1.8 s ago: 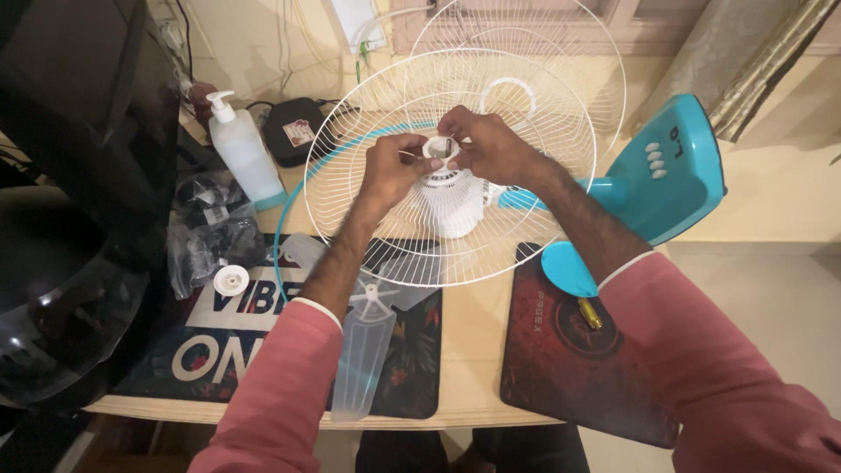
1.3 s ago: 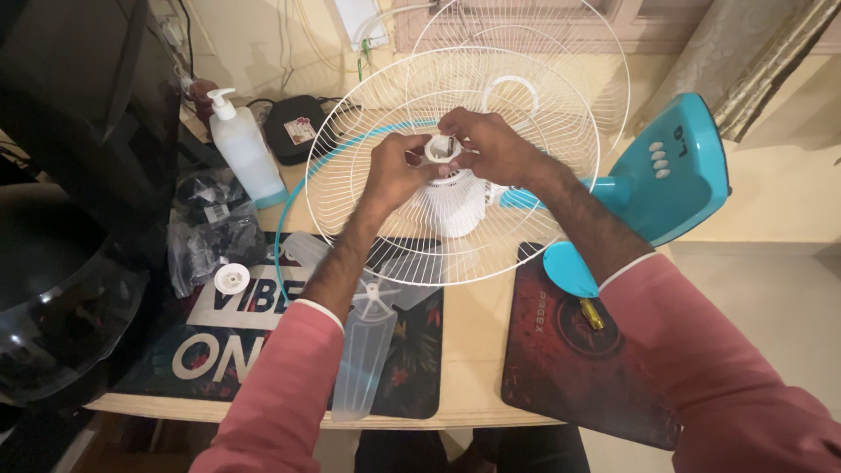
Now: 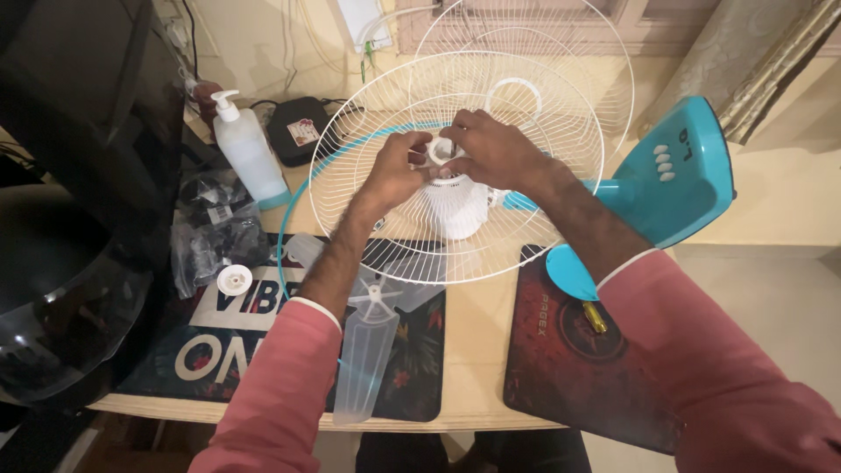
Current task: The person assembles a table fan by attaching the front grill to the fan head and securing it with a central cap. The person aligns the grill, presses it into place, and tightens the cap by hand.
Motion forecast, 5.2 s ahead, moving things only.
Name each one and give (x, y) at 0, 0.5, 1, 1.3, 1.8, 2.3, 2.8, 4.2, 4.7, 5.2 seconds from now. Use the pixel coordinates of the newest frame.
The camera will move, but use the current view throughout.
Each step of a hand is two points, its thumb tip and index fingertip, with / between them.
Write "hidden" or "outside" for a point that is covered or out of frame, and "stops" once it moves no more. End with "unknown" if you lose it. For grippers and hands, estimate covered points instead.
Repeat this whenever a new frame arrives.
left hand: (441, 173)/(429, 140) (446, 175)/(440, 148) (445, 173)/(439, 154) (440, 174)/(430, 139) (429, 171)/(434, 137) (429, 173)/(427, 139) stops
right hand: (450, 172)/(445, 138) (448, 174)/(439, 139) (446, 170)/(436, 141) (439, 176)/(452, 137) (441, 178)/(428, 120) (443, 171)/(421, 139) (448, 170)/(422, 141) (449, 179)/(423, 152) (450, 174)/(421, 148) (449, 177)/(427, 157)

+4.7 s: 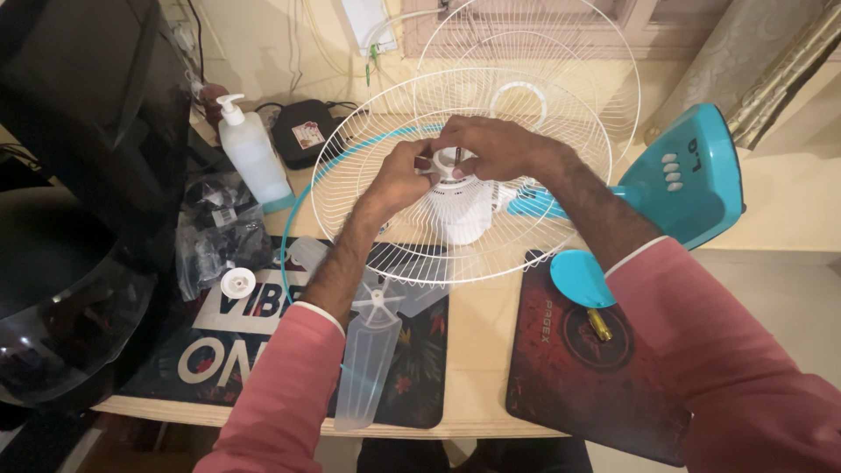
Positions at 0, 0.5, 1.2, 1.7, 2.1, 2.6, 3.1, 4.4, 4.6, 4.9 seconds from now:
white plastic locking nut: (451, 160) (449, 161) (451, 161) (450, 161) (446, 155) (448, 152) (474, 133) (449, 156) stops
left hand: (437, 178)/(441, 150) (437, 179)/(437, 147) (436, 179)/(442, 153) (437, 180)/(437, 143) (444, 180)/(432, 141) (439, 180)/(439, 148) (425, 173)/(432, 141) stops
right hand: (457, 178)/(429, 152) (456, 181)/(435, 161) (460, 176)/(427, 154) (457, 178)/(433, 156) (445, 181)/(454, 150) (442, 175)/(455, 146) (472, 152)/(462, 119) (453, 186)/(442, 143) (451, 188)/(448, 143) (440, 185)/(464, 144)

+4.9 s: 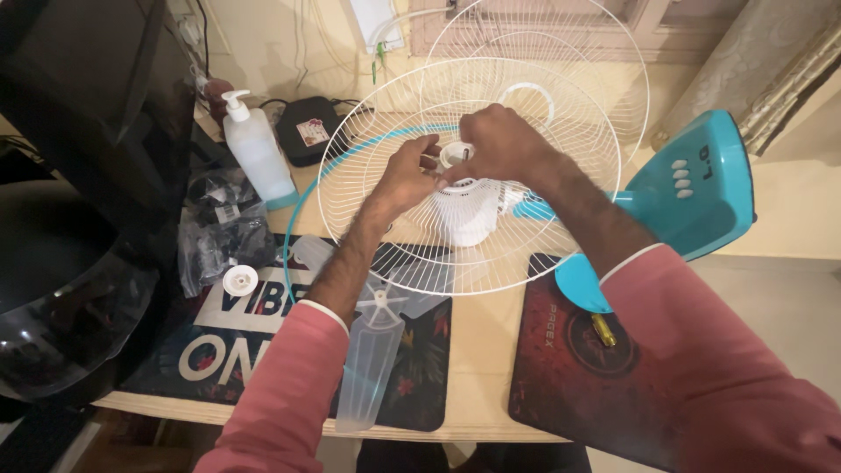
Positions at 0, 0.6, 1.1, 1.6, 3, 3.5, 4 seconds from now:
white plastic locking nut: (456, 155) (464, 140) (489, 130) (495, 136) (480, 153) stops
left hand: (444, 183)/(436, 138) (449, 173)/(447, 145) (470, 183)/(466, 153) (474, 186)/(469, 159) (468, 183)/(463, 160) (460, 185)/(462, 163) (464, 181)/(469, 149)
right hand: (448, 185)/(474, 143) (460, 169)/(452, 121) (476, 147)/(488, 119) (494, 146)/(509, 123) (482, 175)/(476, 137) (481, 183)/(471, 144) (478, 182)/(473, 145)

